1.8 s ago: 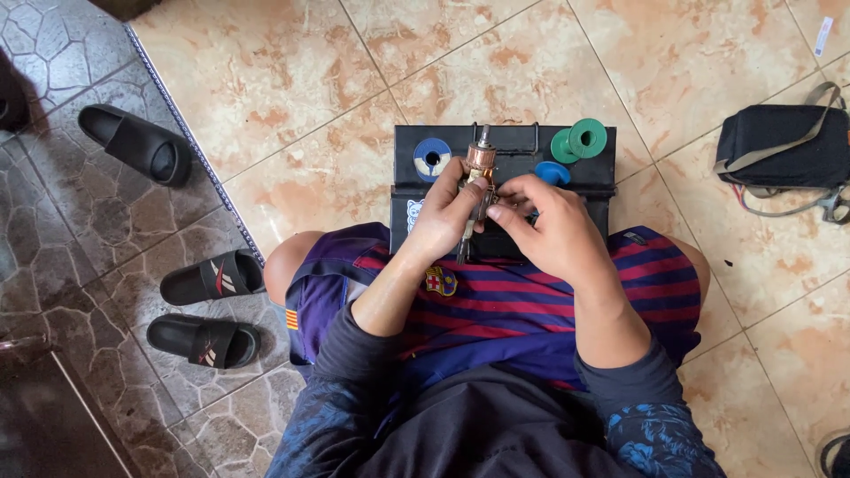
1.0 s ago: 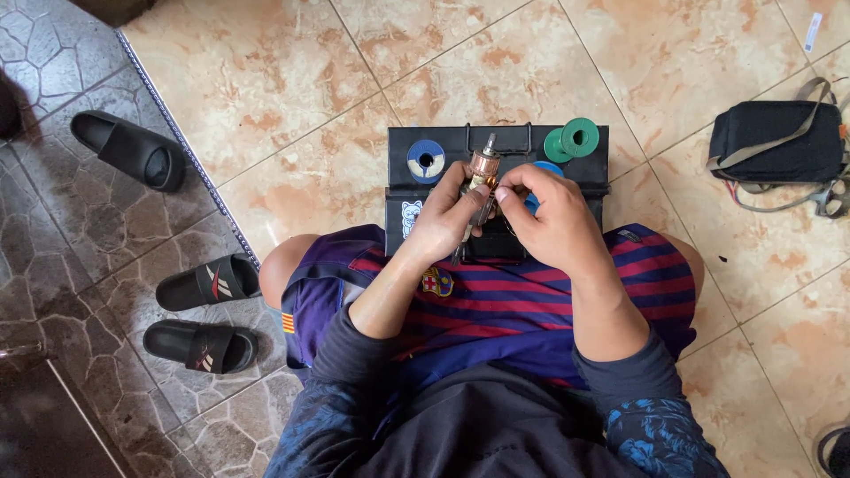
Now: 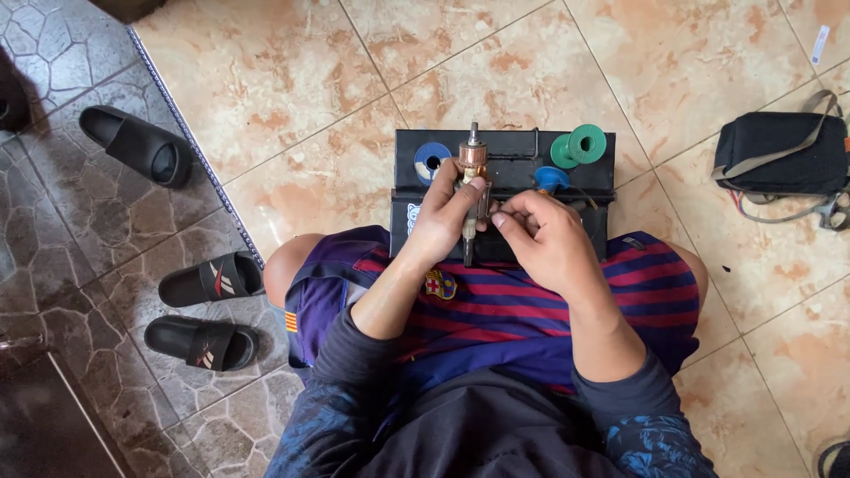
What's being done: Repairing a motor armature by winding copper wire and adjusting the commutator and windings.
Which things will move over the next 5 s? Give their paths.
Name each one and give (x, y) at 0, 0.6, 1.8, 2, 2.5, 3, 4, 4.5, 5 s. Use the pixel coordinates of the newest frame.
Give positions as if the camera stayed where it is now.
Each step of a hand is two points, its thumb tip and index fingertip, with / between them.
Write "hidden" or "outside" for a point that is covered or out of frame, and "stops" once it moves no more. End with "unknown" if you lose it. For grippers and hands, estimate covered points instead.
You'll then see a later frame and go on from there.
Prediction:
thin copper wire: (494, 212) (501, 203) (499, 194) (502, 189) (497, 223) (504, 231) (486, 223) (507, 206) (493, 194)
left hand: (480, 174)/(485, 170) (482, 184)/(492, 176) (485, 192)/(491, 191) (484, 190)/(490, 189) (483, 186)/(492, 184) (477, 182)/(488, 181) (486, 183)/(478, 170) (472, 177)/(481, 169) (480, 187)/(491, 177)
right hand: (500, 221)/(501, 218) (514, 209)/(505, 201) (503, 196)/(503, 195) (508, 189)/(504, 194) (503, 223)/(498, 230) (505, 233)/(510, 244) (481, 225)/(503, 191) (513, 211)/(511, 208) (495, 195)/(497, 191)

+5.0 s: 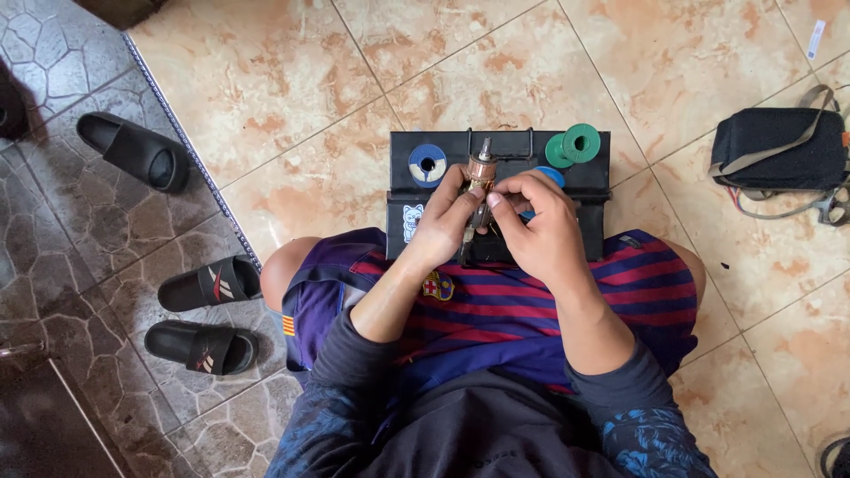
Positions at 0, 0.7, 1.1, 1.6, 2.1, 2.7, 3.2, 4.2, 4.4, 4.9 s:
thin copper wire: (491, 194) (495, 246) (494, 219) (516, 199) (513, 201) (505, 246) (512, 237) (497, 220) (507, 208) (495, 199)
left hand: (478, 186)/(490, 177) (475, 182)/(482, 174) (485, 183)/(485, 171) (483, 187)/(489, 179) (482, 192)/(489, 180) (478, 193)/(486, 174) (486, 202)/(483, 173) stops
right hand: (493, 195)/(495, 190) (498, 254)/(506, 262) (498, 225)/(501, 193) (524, 203)/(513, 194) (521, 203)/(508, 205) (518, 248)/(512, 257) (518, 261)/(526, 274) (501, 222)/(493, 218) (511, 206)/(503, 195) (496, 197)/(496, 199)

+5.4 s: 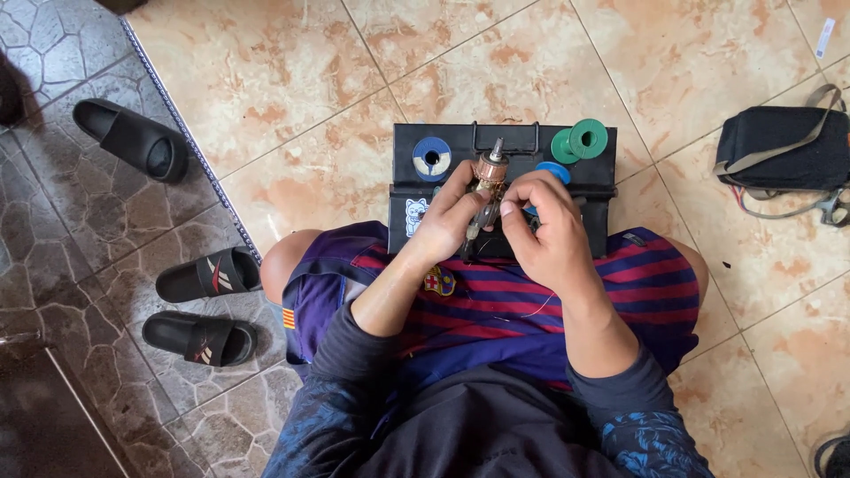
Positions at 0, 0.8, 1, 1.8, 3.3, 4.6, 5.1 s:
motor armature with copper commutator: (483, 198) (480, 196) (479, 195) (480, 196) (471, 188) (467, 186) (453, 178)
thin copper wire: (502, 202) (496, 233) (510, 221) (506, 232) (512, 246) (501, 251) (503, 285)
left hand: (485, 187)/(498, 178) (474, 185)/(488, 174) (481, 185)/(493, 172) (476, 188)/(491, 172) (492, 188)/(488, 166) (490, 200)/(477, 158) (479, 195)/(462, 151)
right hand: (505, 200)/(504, 208) (495, 236)/(498, 244) (515, 224)/(515, 233) (509, 234)/(512, 248) (519, 266)/(528, 274) (502, 257)/(499, 263) (507, 291)/(502, 294)

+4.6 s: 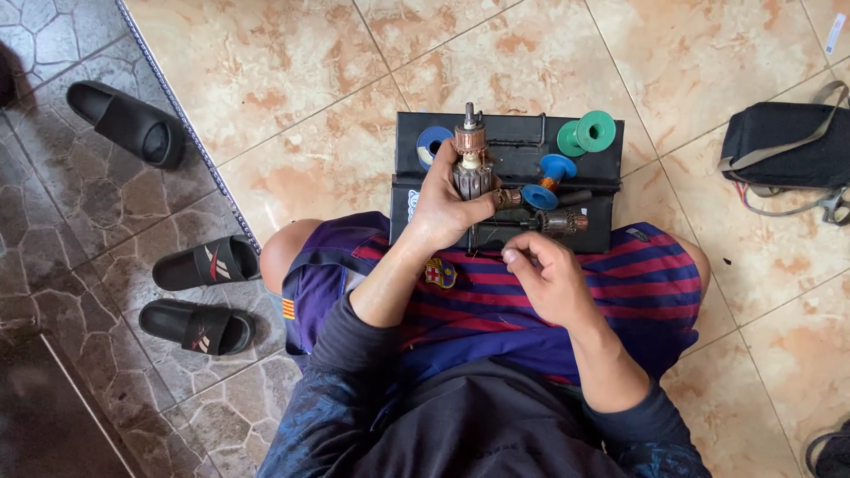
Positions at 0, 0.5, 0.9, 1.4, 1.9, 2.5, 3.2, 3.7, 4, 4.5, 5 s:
motor armature with copper commutator: (473, 182) (459, 174) (464, 181) (478, 188) (491, 189) (500, 197) (502, 202) (498, 197) (495, 192) (495, 190) (503, 198)
thin copper wire: (505, 248) (505, 283) (512, 290) (509, 216) (501, 216) (513, 216) (521, 198) (519, 199) (514, 207) (506, 218) (517, 213)
left hand: (496, 197)/(484, 154) (485, 192)/(469, 147) (490, 201)/(476, 152) (496, 206)/(489, 164) (495, 190)/(497, 163) (503, 205)/(510, 180) (503, 209)/(515, 187) (498, 196)/(507, 180) (492, 183)/(505, 167) (494, 181)/(504, 163) (506, 191)/(509, 177)
right hand: (506, 255)/(502, 260) (510, 289)/(504, 292) (520, 301)/(515, 297) (516, 220)/(516, 199) (499, 220)/(498, 217) (517, 215)/(512, 217) (520, 195)/(524, 192) (522, 199)/(519, 197) (514, 208)/(515, 205) (505, 218)/(505, 218) (518, 208)/(519, 210)

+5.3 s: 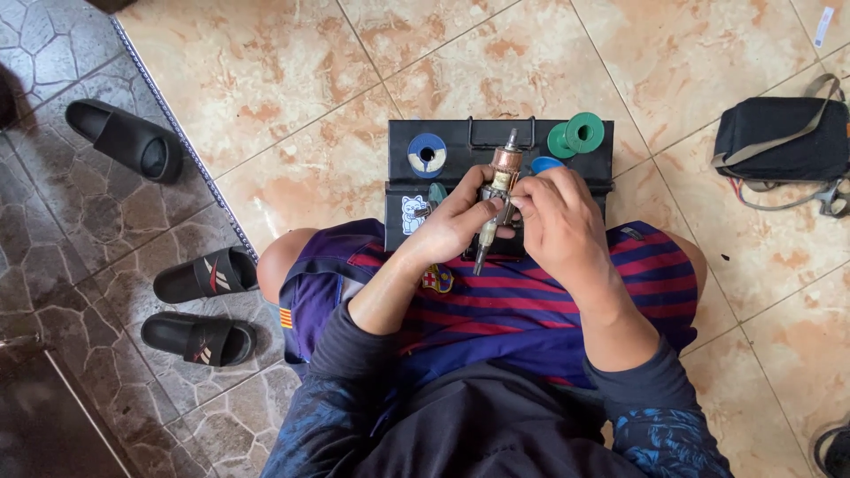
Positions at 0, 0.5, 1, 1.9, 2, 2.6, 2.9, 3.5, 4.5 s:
motor armature with copper commutator: (497, 199) (490, 199) (484, 194) (483, 193) (485, 194) (493, 199) (491, 199) (481, 195) (479, 190)
thin copper wire: (513, 198) (509, 192) (505, 193) (492, 219) (497, 215) (508, 202) (511, 190) (502, 196) (490, 217)
left hand: (504, 195)/(509, 176) (491, 201)/(502, 177) (486, 189)/(501, 169) (480, 184)/(490, 166) (480, 187)/(491, 171) (496, 200)/(508, 180) (490, 200)/(504, 180) (479, 189)/(490, 176) (474, 175)/(483, 167)
right hand: (511, 194)/(515, 193) (511, 193)/(514, 191) (508, 194)/(507, 189) (493, 219)/(493, 215) (500, 214)/(500, 213) (506, 199)/(513, 197) (513, 189)/(518, 186) (506, 195)/(504, 194) (490, 217)/(488, 215)

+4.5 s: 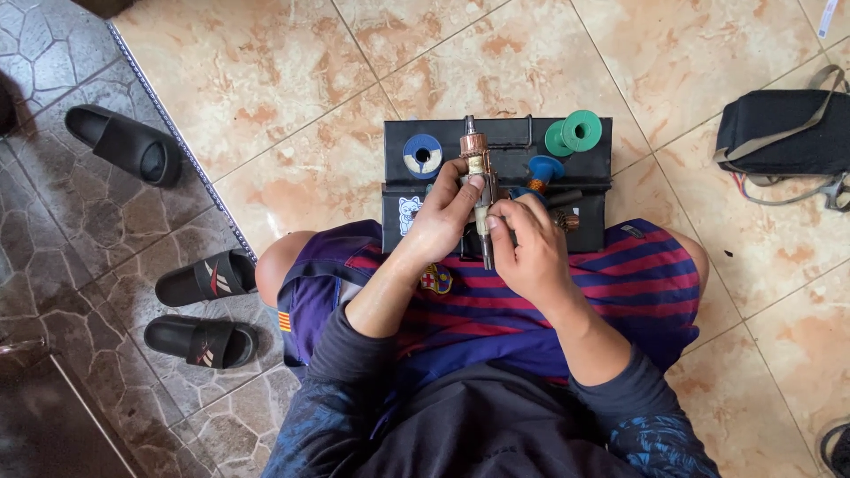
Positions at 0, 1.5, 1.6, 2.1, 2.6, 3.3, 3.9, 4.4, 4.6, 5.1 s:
thin copper wire: (490, 216) (503, 191) (501, 191) (497, 189) (492, 204) (493, 210) (497, 203) (500, 186) stops
left hand: (475, 175)/(483, 167) (491, 190)/(497, 178) (491, 192)/(497, 179) (473, 186)/(485, 173) (468, 173)/(478, 166) (474, 174)/(483, 169) (484, 176)/(495, 172) (488, 190)/(494, 178) stops
right hand: (490, 217)/(488, 215) (503, 187)/(506, 188) (501, 185)/(506, 186) (501, 187)/(499, 186) (494, 204)/(493, 202) (496, 209)/(493, 209) (500, 199)/(501, 203) (499, 182)/(507, 180) stops

